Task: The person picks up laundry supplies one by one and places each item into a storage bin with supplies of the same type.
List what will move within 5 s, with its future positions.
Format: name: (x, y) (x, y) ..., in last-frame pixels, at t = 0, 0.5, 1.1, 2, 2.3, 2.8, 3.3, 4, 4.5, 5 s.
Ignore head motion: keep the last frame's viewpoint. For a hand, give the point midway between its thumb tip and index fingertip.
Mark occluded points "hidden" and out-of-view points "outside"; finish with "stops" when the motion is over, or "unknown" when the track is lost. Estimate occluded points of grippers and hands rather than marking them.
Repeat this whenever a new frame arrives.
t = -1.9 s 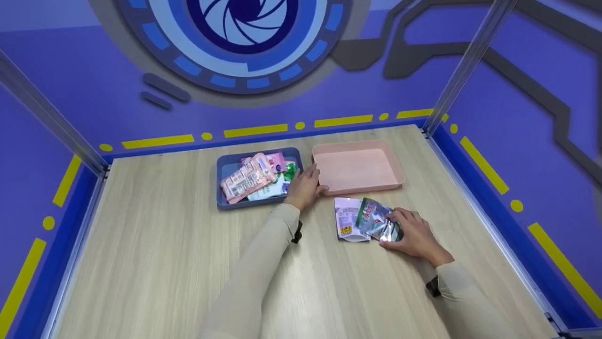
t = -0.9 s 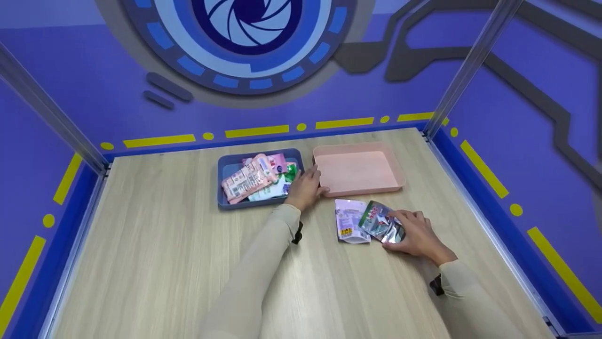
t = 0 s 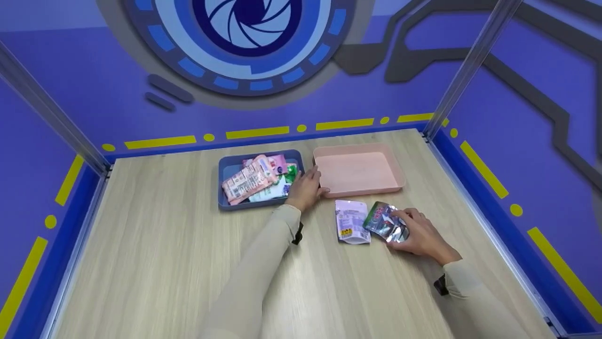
green and silver foil pouch: (387, 222) (387, 219) (390, 215) (392, 204) (391, 199) (390, 194) (387, 188) (384, 183) (380, 178) (374, 173)
right hand: (391, 232) (392, 228) (395, 225) (399, 215) (398, 211) (396, 206) (394, 201) (391, 195) (388, 189) (381, 183)

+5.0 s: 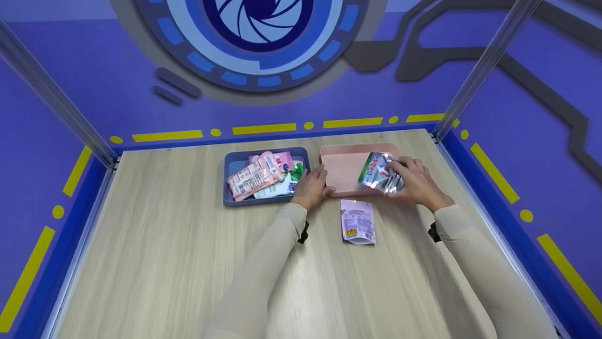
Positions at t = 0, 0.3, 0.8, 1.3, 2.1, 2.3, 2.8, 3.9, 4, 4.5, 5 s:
green and silver foil pouch: (381, 173) (379, 171) (375, 169) (372, 166) (372, 163) (372, 163) (373, 162) (369, 166) stops
right hand: (388, 184) (385, 181) (380, 178) (378, 175) (377, 170) (378, 170) (379, 169) (375, 173) stops

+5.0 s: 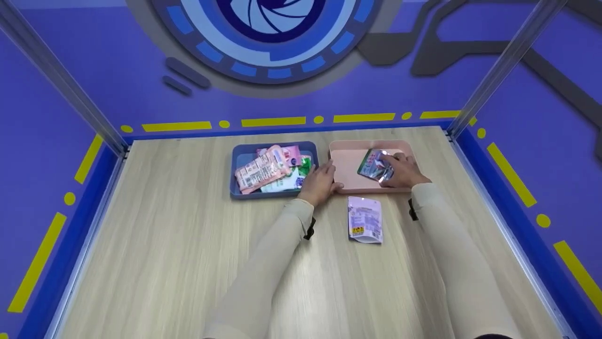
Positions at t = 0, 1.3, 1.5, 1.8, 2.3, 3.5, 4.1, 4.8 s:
right hand: (383, 173) (380, 171) (380, 170) (379, 171) (378, 179) (371, 208) (366, 216) (361, 221)

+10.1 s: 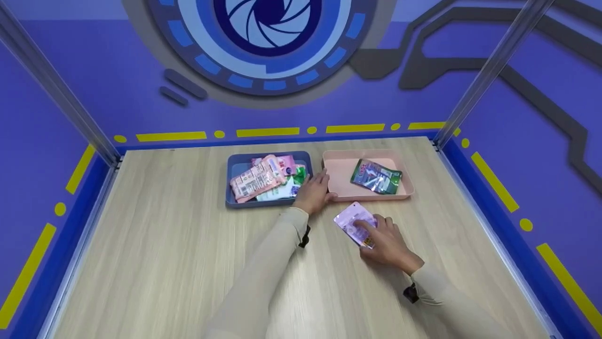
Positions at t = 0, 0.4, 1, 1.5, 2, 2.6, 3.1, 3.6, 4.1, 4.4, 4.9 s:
light purple pouch: (357, 224) (358, 223) (358, 222) (359, 222) (359, 221) (360, 218) (361, 215) (363, 212) (363, 208) (364, 206) (364, 203)
right hand: (360, 239) (363, 239) (363, 238) (363, 237) (364, 236) (366, 234) (366, 232) (368, 228) (368, 226) (369, 223) (370, 220)

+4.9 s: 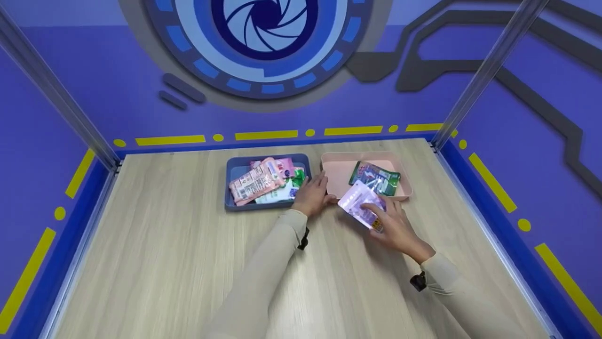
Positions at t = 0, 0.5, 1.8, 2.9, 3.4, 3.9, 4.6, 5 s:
light purple pouch: (362, 204) (362, 201) (364, 186) (362, 178) (360, 173) (358, 170) (353, 167) (351, 167)
right hand: (368, 222) (369, 218) (370, 203) (369, 194) (367, 188) (364, 184) (359, 179) (356, 178)

